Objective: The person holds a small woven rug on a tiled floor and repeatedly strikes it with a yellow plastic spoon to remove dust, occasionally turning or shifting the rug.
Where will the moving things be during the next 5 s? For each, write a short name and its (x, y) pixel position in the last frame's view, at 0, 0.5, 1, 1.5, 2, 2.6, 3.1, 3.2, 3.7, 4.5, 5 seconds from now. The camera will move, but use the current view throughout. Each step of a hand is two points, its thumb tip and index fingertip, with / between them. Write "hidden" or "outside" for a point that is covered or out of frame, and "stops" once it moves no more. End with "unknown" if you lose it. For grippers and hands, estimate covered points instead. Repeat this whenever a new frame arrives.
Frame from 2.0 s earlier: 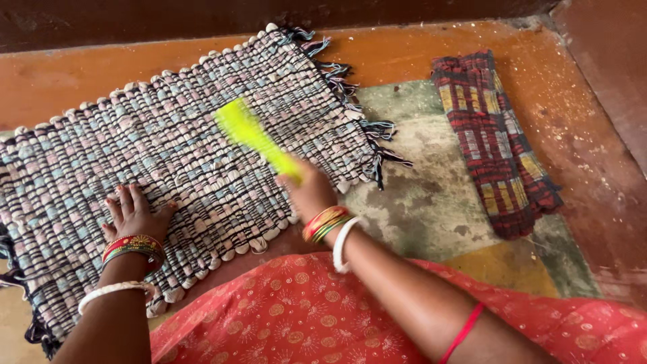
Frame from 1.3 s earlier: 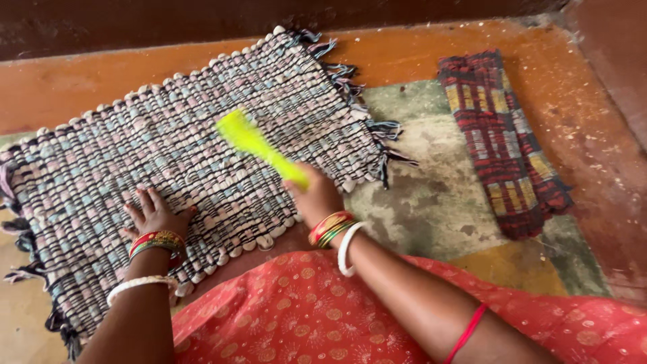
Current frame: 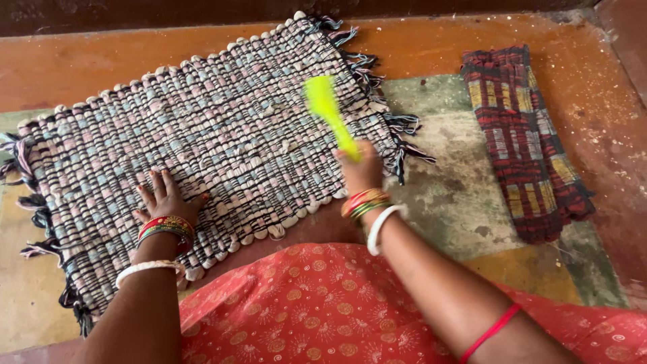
yellow-green plastic brush: (332, 115) (344, 122) (286, 147) (316, 116) (316, 144) (298, 167) (263, 185) (280, 175) (255, 177) (271, 166) (242, 169)
left hand: (207, 195)/(162, 170) (206, 198)/(162, 171) (210, 199)/(169, 173) (209, 195)/(170, 174) (238, 198)/(199, 175) (237, 195)/(208, 175) (235, 202)/(224, 187) (235, 198)/(207, 176) (241, 211)/(197, 173) (239, 210)/(195, 176) (240, 210)/(183, 174)
right hand: (339, 150)/(350, 147) (361, 159)/(369, 156) (316, 176)/(321, 165) (337, 142)/(341, 129) (340, 174)/(343, 154) (331, 193)/(331, 175) (304, 208)/(301, 191) (315, 204)/(311, 188) (286, 205)/(287, 183) (304, 199)/(304, 183) (277, 198)/(284, 172)

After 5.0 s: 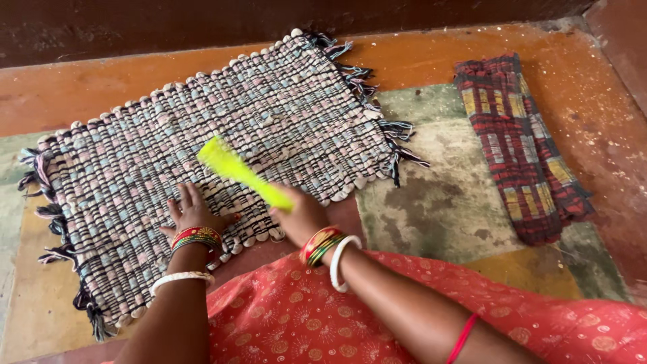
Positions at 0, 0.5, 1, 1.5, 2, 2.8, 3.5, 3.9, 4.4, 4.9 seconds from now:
yellow-green plastic brush: (244, 174) (366, 121) (294, 145) (231, 184) (333, 130) (341, 136) (365, 142) (288, 183) (328, 138) (330, 137)
left hand: (242, 215)/(189, 181) (235, 218)/(178, 189) (234, 217)/(180, 188) (233, 218)/(179, 187) (236, 215)/(185, 184) (252, 200)/(206, 176) (247, 207)/(214, 182) (247, 206)/(216, 184) (247, 220)/(200, 187) (226, 208)/(198, 192)
right hand: (277, 201)/(284, 176) (364, 151)/(373, 138) (319, 179)/(321, 161) (269, 215)/(270, 188) (337, 166)/(346, 150) (348, 172)/(358, 154) (382, 175)/(386, 157) (326, 211)/(322, 189) (336, 176)/(346, 154) (348, 174)/(353, 157)

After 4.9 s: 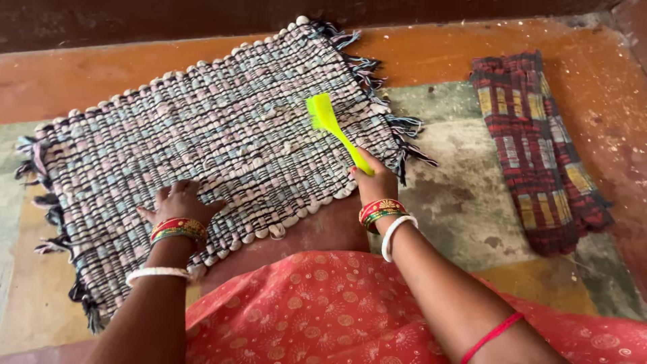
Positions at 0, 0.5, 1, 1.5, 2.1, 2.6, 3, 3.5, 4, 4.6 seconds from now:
yellow-green plastic brush: (336, 130) (255, 150) (357, 120) (333, 123) (281, 147) (232, 168) (356, 118) (289, 146) (239, 169) (277, 145)
left hand: (227, 202)/(198, 185) (225, 198)/(178, 169) (226, 199)/(179, 175) stops
right hand: (353, 170)/(359, 153) (285, 188)/(291, 163) (356, 155)/(369, 135) (346, 162)/(356, 144) (307, 181)/(311, 160) (268, 195)/(271, 172) (357, 152)/(368, 135) (313, 184)/(319, 164) (269, 193)/(274, 167) (289, 186)/(297, 163)

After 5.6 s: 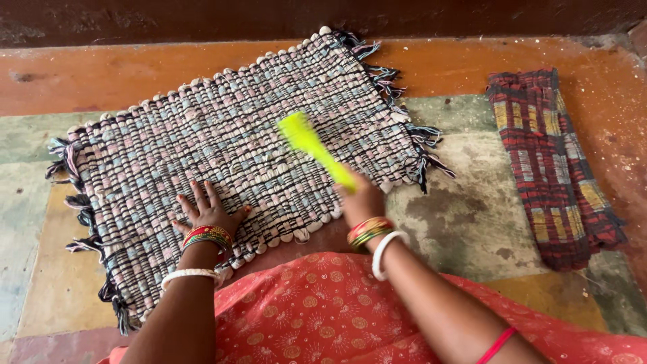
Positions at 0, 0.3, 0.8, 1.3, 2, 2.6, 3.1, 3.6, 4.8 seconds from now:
yellow-green plastic brush: (316, 150) (356, 135) (362, 135) (298, 179) (318, 168) (291, 182) (364, 132) (296, 166) (369, 129)
left hand: (253, 208)/(206, 181) (252, 207)/(205, 180) (252, 206)/(206, 180) (262, 208)/(222, 181) (267, 225)/(236, 188) (267, 221)/(225, 189) (276, 208)/(223, 186) (280, 216)/(224, 186) (260, 209)/(214, 183)
right hand: (336, 185)/(342, 166) (359, 169)/(371, 154) (375, 173)/(380, 159) (326, 213)/(327, 188) (343, 203)/(345, 184) (318, 213)/(317, 200) (376, 165)/(384, 155) (317, 203)/(320, 182) (372, 163)/(385, 147)

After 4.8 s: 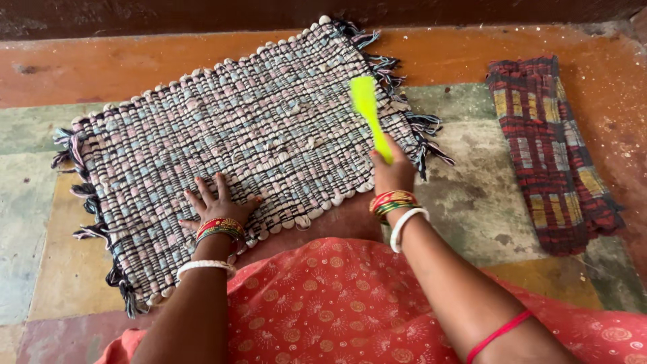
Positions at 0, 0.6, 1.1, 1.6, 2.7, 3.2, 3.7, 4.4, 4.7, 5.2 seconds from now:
yellow-green plastic brush: (371, 117) (361, 134) (232, 147) (356, 122) (297, 136) (295, 138) (210, 163) (247, 151) (244, 151) (228, 165)
left hand: (263, 199)/(217, 173) (275, 203)/(225, 171) (222, 205)/(167, 169) (220, 204)/(161, 179) (189, 201)/(142, 184) (157, 190)/(89, 176) (168, 198)/(107, 168) (174, 199)/(145, 173) (169, 209)/(148, 170) (115, 168)/(99, 146)
right hand: (374, 151)/(387, 135) (374, 171)/(381, 152) (252, 184)/(261, 163) (354, 153)/(367, 139) (302, 176)/(312, 153) (305, 179)/(309, 152) (239, 200)/(240, 174) (275, 185)/(272, 161) (269, 186)/(268, 160) (262, 199)/(260, 176)

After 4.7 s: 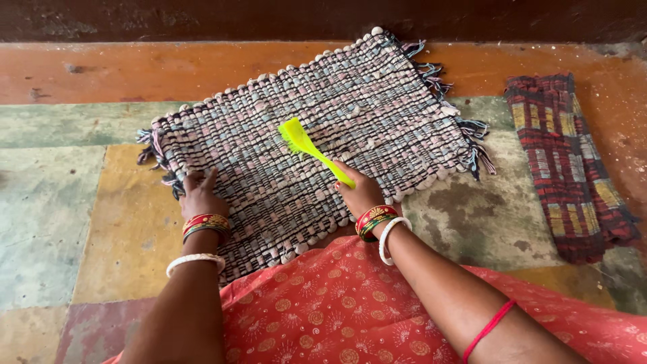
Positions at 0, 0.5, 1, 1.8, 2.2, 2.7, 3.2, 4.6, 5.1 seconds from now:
yellow-green plastic brush: (313, 151) (303, 162) (335, 93) (305, 156) (276, 123) (341, 143) (323, 157) (329, 141) (309, 167)
woven rug with fringes: (311, 160) (314, 154) (336, 162) (323, 172) (323, 175) (329, 164) (336, 170) (330, 169) (327, 169)
left hand: (234, 204)/(216, 167) (204, 163)/(188, 143) (243, 184)/(221, 133) (217, 160)/(189, 153) (213, 175)/(179, 116) (218, 155)/(184, 102) (225, 163)/(174, 96) (224, 148)/(171, 113) (210, 162)/(165, 111)
right hand: (336, 183)/(334, 159) (333, 194)/(329, 173) (360, 141)/(362, 113) (350, 194)/(342, 165) (335, 191)/(329, 155) (355, 177)/(357, 155) (352, 190)/(349, 168) (352, 180)/(354, 162) (336, 199)/(331, 175)

